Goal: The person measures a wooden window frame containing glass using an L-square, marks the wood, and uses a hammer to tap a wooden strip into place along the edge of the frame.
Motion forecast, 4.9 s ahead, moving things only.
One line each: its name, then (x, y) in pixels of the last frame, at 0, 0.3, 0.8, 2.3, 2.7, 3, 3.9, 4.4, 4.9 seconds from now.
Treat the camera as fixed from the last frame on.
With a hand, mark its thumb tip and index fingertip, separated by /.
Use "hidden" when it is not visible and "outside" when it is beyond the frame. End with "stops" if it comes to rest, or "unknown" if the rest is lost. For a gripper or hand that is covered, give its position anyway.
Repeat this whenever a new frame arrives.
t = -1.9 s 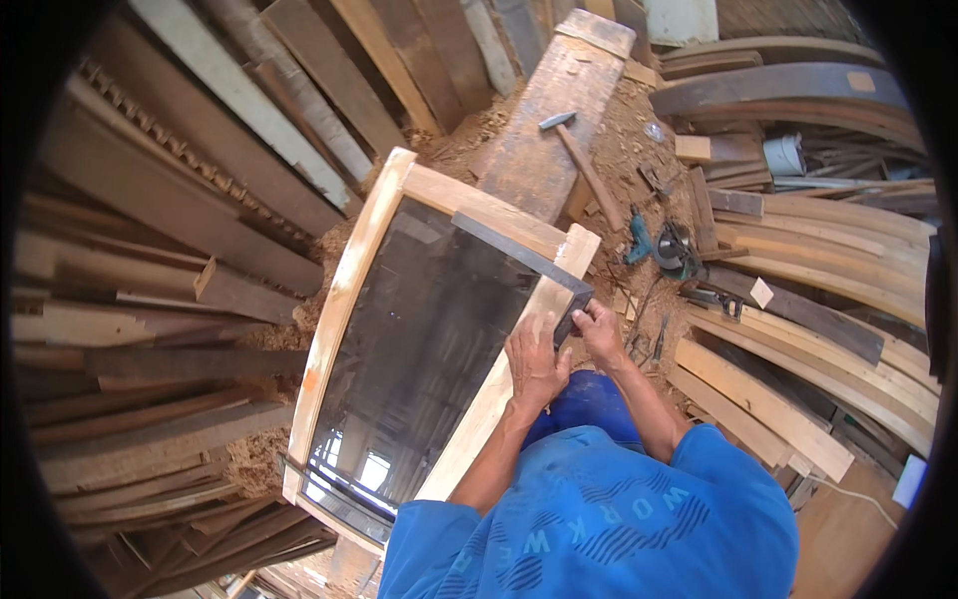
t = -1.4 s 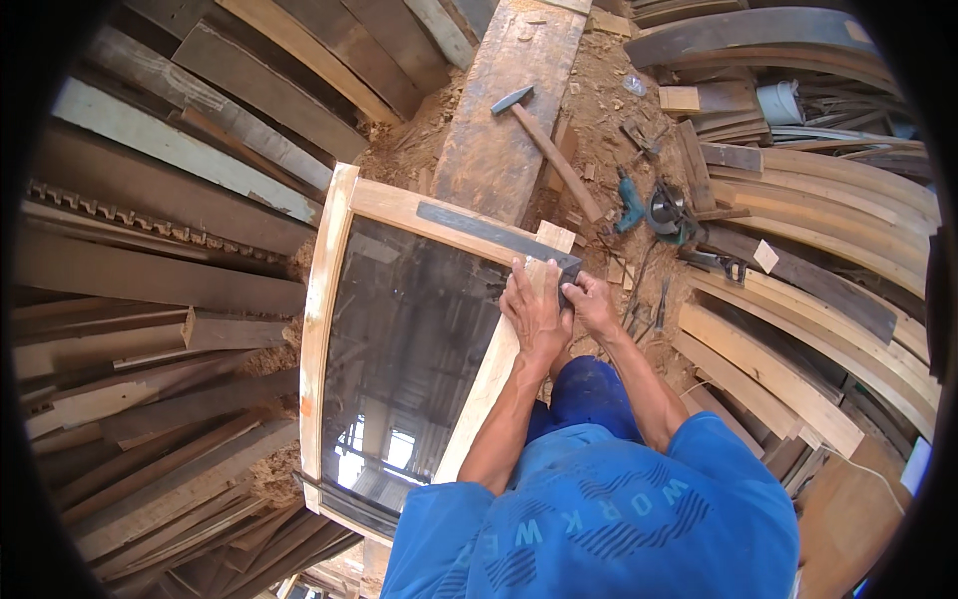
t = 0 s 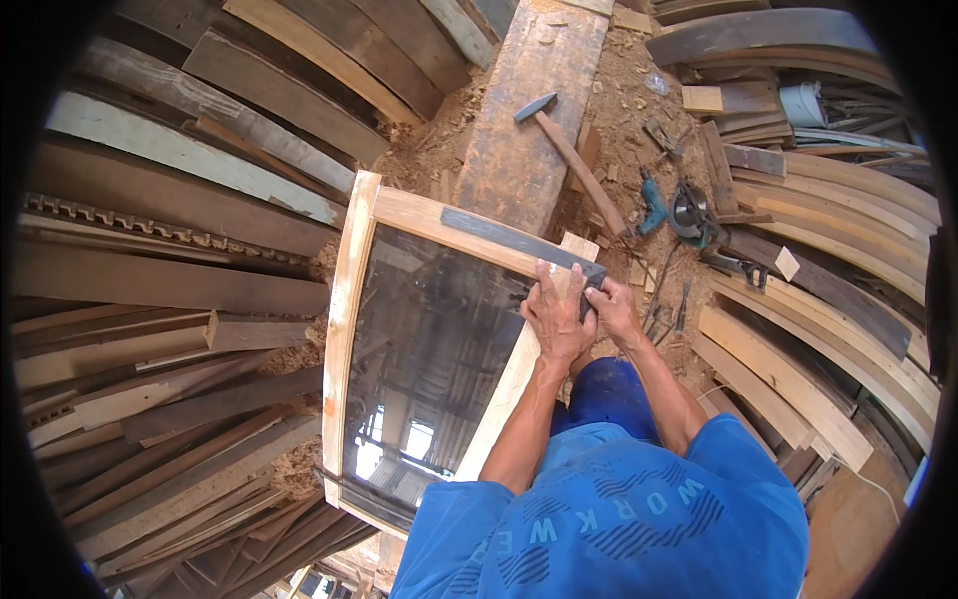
metal L-square with dark handle: (539, 249) (540, 249) (623, 202) hidden hidden hidden hidden hidden hidden
left hand: (589, 308)/(578, 267) (588, 310)/(578, 267) (559, 341)/(522, 301) (433, 530)/(426, 544) (436, 534)/(442, 525) (427, 528)/(436, 519) (437, 525)/(435, 517) (432, 526)/(433, 518) (425, 528)/(434, 518)
right hand: (588, 291)/(581, 286) (588, 290)/(582, 287) (647, 270)/(642, 269) (495, 438)/(503, 431) (497, 429)/(491, 423) (496, 424)/(493, 418) (486, 436)/(484, 432) (464, 530)/(457, 523) (497, 531)/(497, 520)

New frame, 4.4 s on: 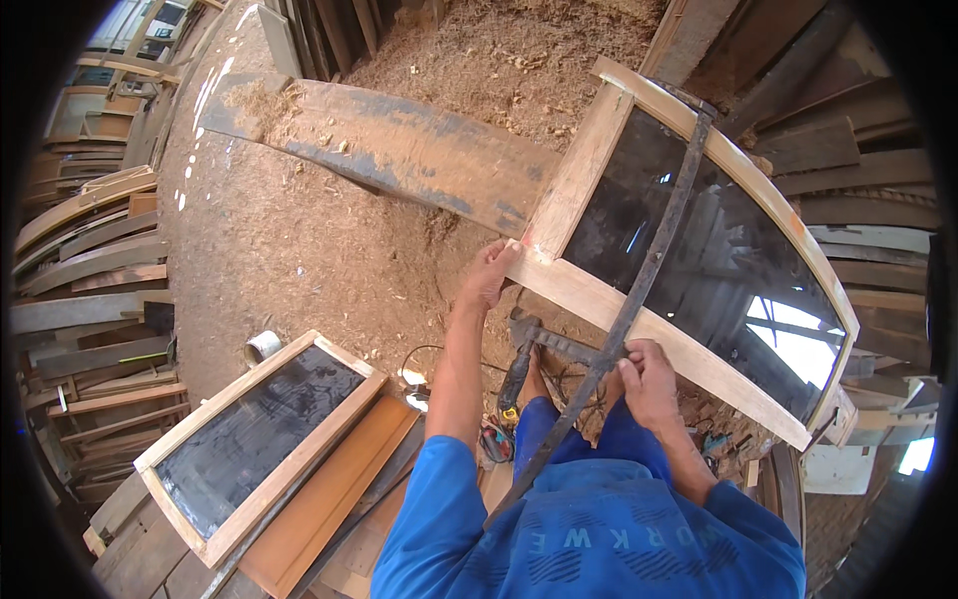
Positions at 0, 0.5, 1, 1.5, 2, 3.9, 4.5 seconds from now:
left hand: (518, 246)/(526, 245) (521, 234)/(519, 244) (510, 217)/(522, 240) (500, 218)/(520, 244) (504, 218)/(520, 249) (518, 228)/(491, 232) (572, 124)/(536, 116)
right hand: (626, 363)/(634, 348) (502, 362)/(518, 356) (503, 358)/(511, 366) (500, 365)/(505, 373) (496, 372)/(504, 375) (673, 316)/(677, 310) (719, 318)/(736, 297)

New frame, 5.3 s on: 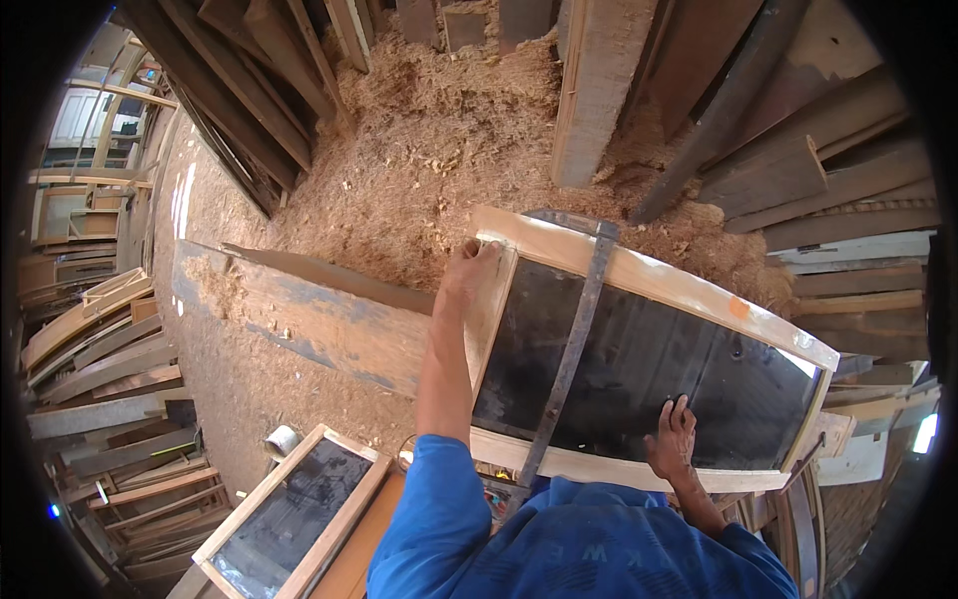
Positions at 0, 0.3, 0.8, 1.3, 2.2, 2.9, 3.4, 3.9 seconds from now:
left hand: (497, 242)/(495, 244) (491, 242)/(491, 240) (492, 239)/(482, 242) (474, 237)/(477, 236) (484, 245)/(471, 246) (430, 395)/(413, 395) (473, 410)/(415, 393) (647, 459)/(677, 430)
right hand: (650, 442)/(671, 404) (650, 441)/(671, 404) (643, 436)/(670, 401) (641, 435)/(671, 400) (637, 432)/(670, 399) (662, 436)/(679, 410) (677, 486)/(691, 469) (658, 503)/(652, 499)

